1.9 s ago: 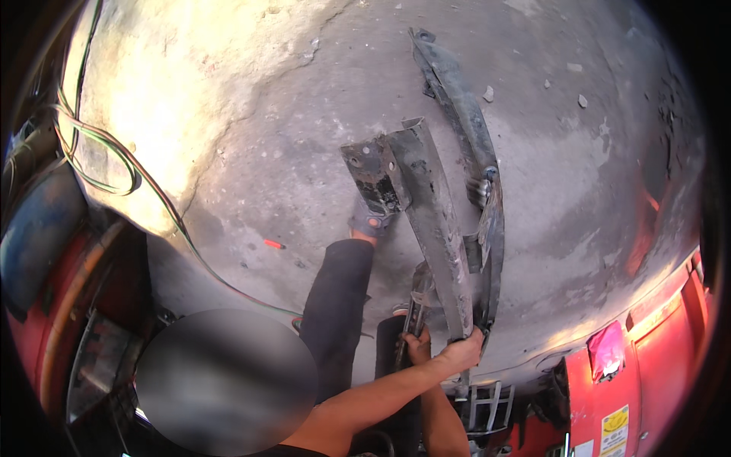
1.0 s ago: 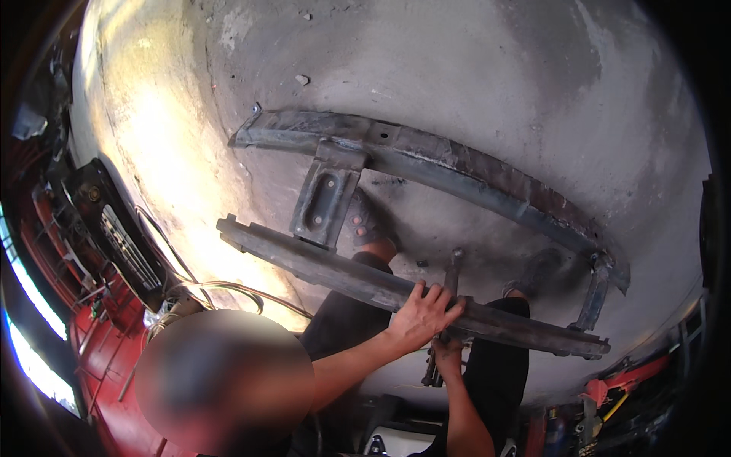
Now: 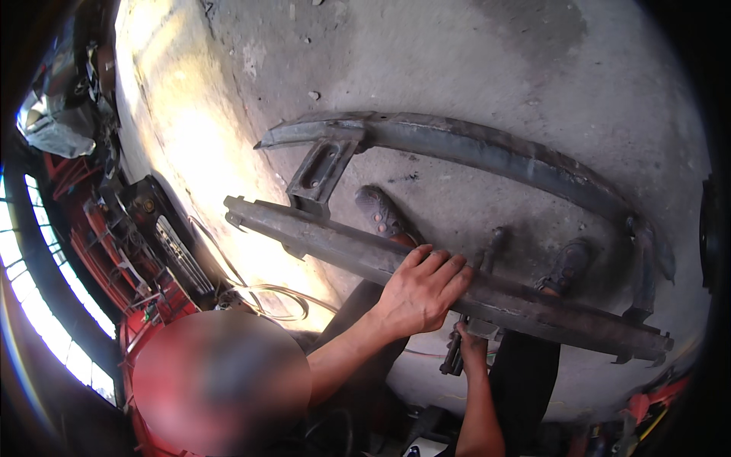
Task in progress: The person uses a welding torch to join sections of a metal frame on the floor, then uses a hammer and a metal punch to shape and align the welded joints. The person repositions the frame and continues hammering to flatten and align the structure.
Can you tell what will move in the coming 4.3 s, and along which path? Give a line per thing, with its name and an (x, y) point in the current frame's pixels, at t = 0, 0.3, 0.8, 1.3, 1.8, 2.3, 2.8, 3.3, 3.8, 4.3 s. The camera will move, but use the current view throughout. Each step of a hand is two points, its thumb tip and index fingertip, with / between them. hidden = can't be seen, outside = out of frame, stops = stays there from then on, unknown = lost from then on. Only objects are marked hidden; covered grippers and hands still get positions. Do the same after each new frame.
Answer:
metal bumper frame: (482, 297) (493, 303) (526, 310) (499, 152) (494, 99) (470, 60) stops
ball-peen hammer: (485, 268) (482, 262) (495, 262) (504, 293) (516, 290) (480, 268) (459, 254) (458, 249) (466, 254) (461, 254)
long metal punch: (452, 348) (449, 347) (458, 345) (485, 314) (485, 311) (456, 299) (424, 274) (260, 173) (340, 136) (338, 155)
left hand: (443, 297)/(467, 270) (436, 295)/(461, 268) (439, 292)/(467, 262) (447, 161)/(454, 137) (423, 117)/(433, 88) (409, 319)/(441, 297) (408, 299)/(415, 278) (277, 146)/(301, 157) (358, 111)/(364, 139) (352, 120)/(361, 151)
right hand: (459, 324)/(461, 324) (455, 323)/(459, 317) (467, 321)/(476, 303) (481, 321)/(488, 309) (475, 330)/(490, 312) (454, 320)/(461, 305) (445, 285)/(451, 279) (443, 285)/(454, 273) (451, 293)/(459, 284) (446, 291)/(456, 284)

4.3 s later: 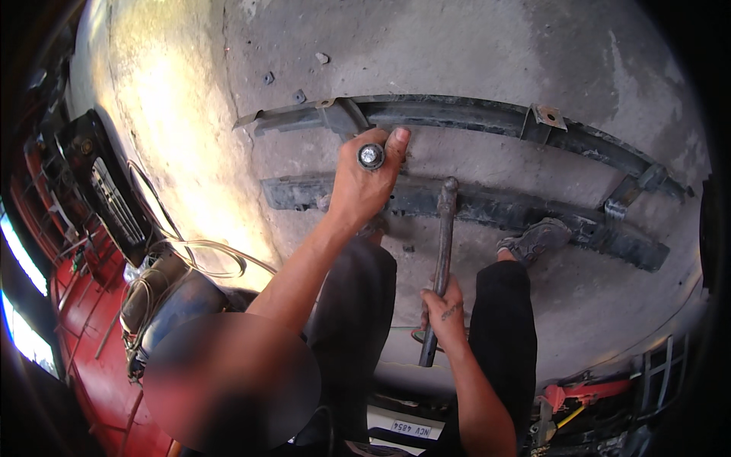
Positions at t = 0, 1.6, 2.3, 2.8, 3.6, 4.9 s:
ball-peen hammer: (442, 260) (533, 231) (515, 215) (657, 218) (591, 241) hidden
long metal punch: (371, 158) (393, 134) (395, 133) (397, 137) (393, 122) (427, 128)
left hand: (403, 131)/(391, 158) (417, 129)/(401, 152) (411, 132)/(402, 144) (411, 133)/(402, 146) (418, 123)/(402, 146) (411, 134)/(404, 146)
right hand: (426, 292)/(433, 285) (465, 361)/(474, 336) (460, 345)/(472, 331) (499, 430)/(534, 390) (499, 356)/(508, 351) unknown

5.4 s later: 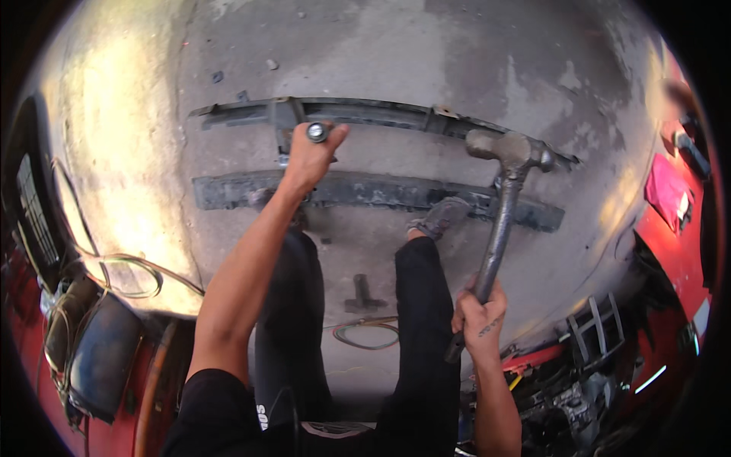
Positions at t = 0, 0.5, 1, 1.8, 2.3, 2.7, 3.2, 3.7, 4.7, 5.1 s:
ball-peen hammer: (499, 234) (521, 284) (529, 282) (561, 228) (658, 287) (563, 264) (502, 329) (525, 348) (569, 277) (576, 269)
long metal punch: (316, 135) (478, 171) (511, 172) (522, 172) (534, 176) (492, 160) (450, 208) (455, 222) (565, 178) (565, 177)
left hand: (349, 127)/(336, 149) (502, 162)/(488, 182) (528, 170)/(515, 185) (537, 175)/(526, 182) (542, 181)/(532, 188) (511, 162)/(504, 173) (474, 200)/(453, 206) (474, 229)/(459, 229) (578, 180)/(564, 191) (574, 182)/(563, 192)
right hand: (464, 294)/(468, 290) (500, 319)/(503, 315) (508, 322)/(511, 318) (558, 283)/(562, 277) (679, 290)/(683, 280) (539, 303)/(543, 300) (491, 359)/(492, 356) (507, 384)/(509, 381) (559, 318)/(561, 317) (569, 308)/(570, 307)

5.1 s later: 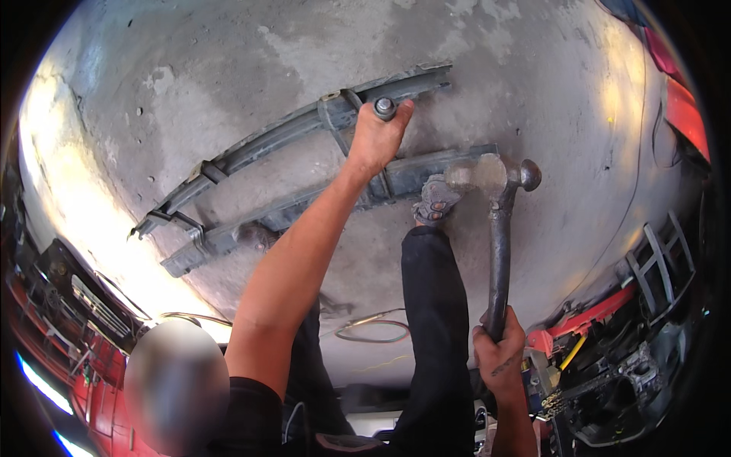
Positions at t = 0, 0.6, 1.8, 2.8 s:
ball-peen hammer: (499, 251) (481, 204) (501, 243) (328, 321)
long metal punch: (383, 111) (406, 132) (404, 232) (320, 343)
left hand: (414, 104)/(402, 133) (418, 127)/(412, 136) (442, 235)/(425, 225) (194, 164)/(192, 142)
right hand: (478, 330)/(484, 326) (492, 292)/(499, 281) (476, 301)/(480, 301) (322, 363)/(330, 349)

